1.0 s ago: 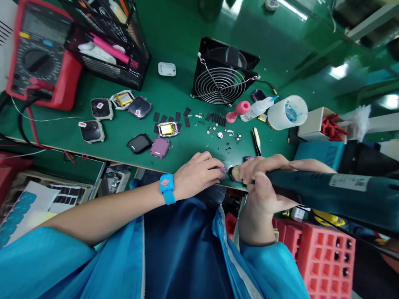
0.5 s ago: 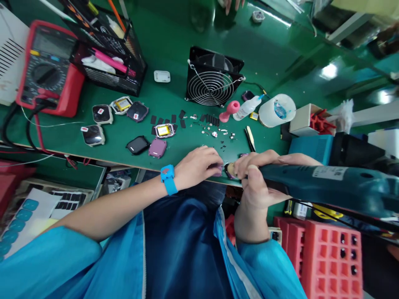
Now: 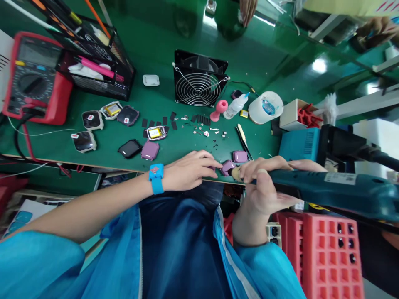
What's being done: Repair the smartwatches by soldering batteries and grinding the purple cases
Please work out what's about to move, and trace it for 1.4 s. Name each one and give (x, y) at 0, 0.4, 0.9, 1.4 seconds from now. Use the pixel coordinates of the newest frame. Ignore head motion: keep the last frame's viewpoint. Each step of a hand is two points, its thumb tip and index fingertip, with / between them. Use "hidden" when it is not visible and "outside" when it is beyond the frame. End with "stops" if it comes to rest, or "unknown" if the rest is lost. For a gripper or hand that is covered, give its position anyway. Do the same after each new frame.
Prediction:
teal electric rotary tool: (324, 188) (301, 179) (288, 179) (277, 178)
left hand: (201, 172)/(216, 177) (201, 174)/(212, 166) (207, 173)/(211, 171) (208, 173)/(211, 172)
right hand: (257, 167)/(272, 170) (242, 165)/(273, 163) unknown

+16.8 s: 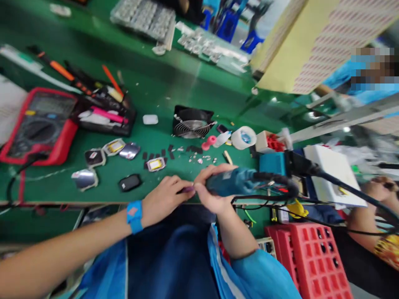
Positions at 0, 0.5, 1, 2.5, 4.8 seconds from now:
teal electric rotary tool: hidden (232, 177) (258, 184) (231, 194) hidden
left hand: (185, 196)/(195, 196) (193, 197)/(193, 199) (198, 182)/(197, 187) (191, 197)/(191, 197) (201, 185)/(199, 187)

